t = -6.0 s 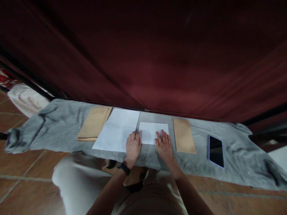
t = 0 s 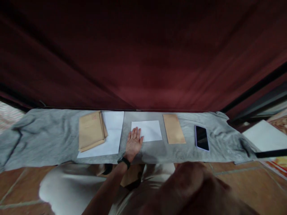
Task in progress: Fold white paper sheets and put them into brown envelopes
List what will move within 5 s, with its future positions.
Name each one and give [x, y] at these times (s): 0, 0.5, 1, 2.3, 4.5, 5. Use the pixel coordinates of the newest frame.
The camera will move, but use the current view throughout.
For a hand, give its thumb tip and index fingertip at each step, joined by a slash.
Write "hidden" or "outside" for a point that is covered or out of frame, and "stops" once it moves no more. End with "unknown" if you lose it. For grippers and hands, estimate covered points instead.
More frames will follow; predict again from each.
left hand: [142, 138]/[139, 130] [141, 138]/[140, 130] [141, 138]/[140, 130] [143, 133]/[145, 126] unknown

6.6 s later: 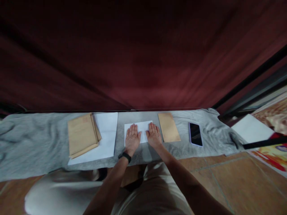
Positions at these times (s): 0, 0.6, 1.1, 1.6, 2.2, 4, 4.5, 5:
left hand: [139, 133]/[136, 126] [133, 135]/[130, 128] [133, 135]/[129, 128] [133, 137]/[129, 129] [144, 139]/[142, 131] unknown
right hand: [147, 132]/[149, 124] [137, 134]/[137, 127] [149, 132]/[152, 125] [149, 149]/[150, 138] [149, 149]/[151, 138] [153, 146]/[148, 137] [150, 147]/[144, 144] [152, 143]/[148, 142]

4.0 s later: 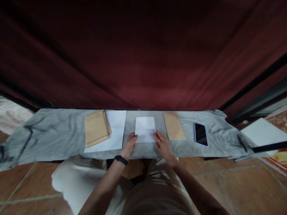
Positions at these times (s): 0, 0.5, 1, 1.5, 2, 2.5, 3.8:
right hand: [158, 142]/[153, 134] [155, 143]/[150, 140] [157, 139]/[154, 139] [157, 134]/[155, 134] [156, 131]/[156, 132] [156, 130]/[157, 131] [149, 131]/[150, 126]

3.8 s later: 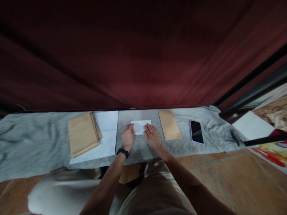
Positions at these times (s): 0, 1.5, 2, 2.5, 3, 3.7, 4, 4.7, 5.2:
left hand: [132, 129]/[133, 125] [132, 129]/[133, 125] [135, 128]/[134, 125] [144, 129]/[141, 123] [144, 130]/[143, 123] [137, 131]/[133, 124] [144, 130]/[142, 123] [139, 130]/[139, 123] [138, 128]/[135, 122]
right hand: [145, 133]/[145, 127] [144, 132]/[146, 125] [142, 131]/[143, 124] [146, 131]/[146, 124] [147, 129]/[147, 123] [146, 128]/[148, 121] [147, 129]/[148, 122] [142, 130]/[142, 124] [145, 129]/[147, 121]

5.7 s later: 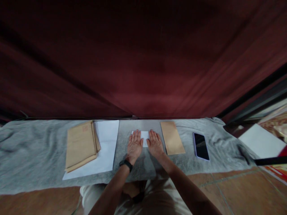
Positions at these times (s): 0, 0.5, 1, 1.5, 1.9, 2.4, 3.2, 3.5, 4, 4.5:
folded white paper sheet: [143, 139] [142, 139] [142, 139] [142, 139] [141, 137] [149, 134] [145, 141] stops
left hand: [141, 140]/[139, 132] [140, 139]/[138, 132] [134, 140]/[130, 133] [134, 143]/[131, 136] [135, 141]/[135, 139] [143, 142]/[141, 138] [135, 143]/[135, 134] [142, 141]/[141, 134] [145, 144]/[142, 135] [140, 145]/[137, 136]
right hand: [148, 140]/[149, 132] [146, 142]/[148, 134] [148, 142]/[150, 133] [148, 142]/[151, 133] [147, 144]/[148, 134] [153, 138]/[147, 135] [147, 145]/[146, 138] [147, 145]/[145, 137] [147, 145]/[146, 137] [148, 144]/[150, 136]

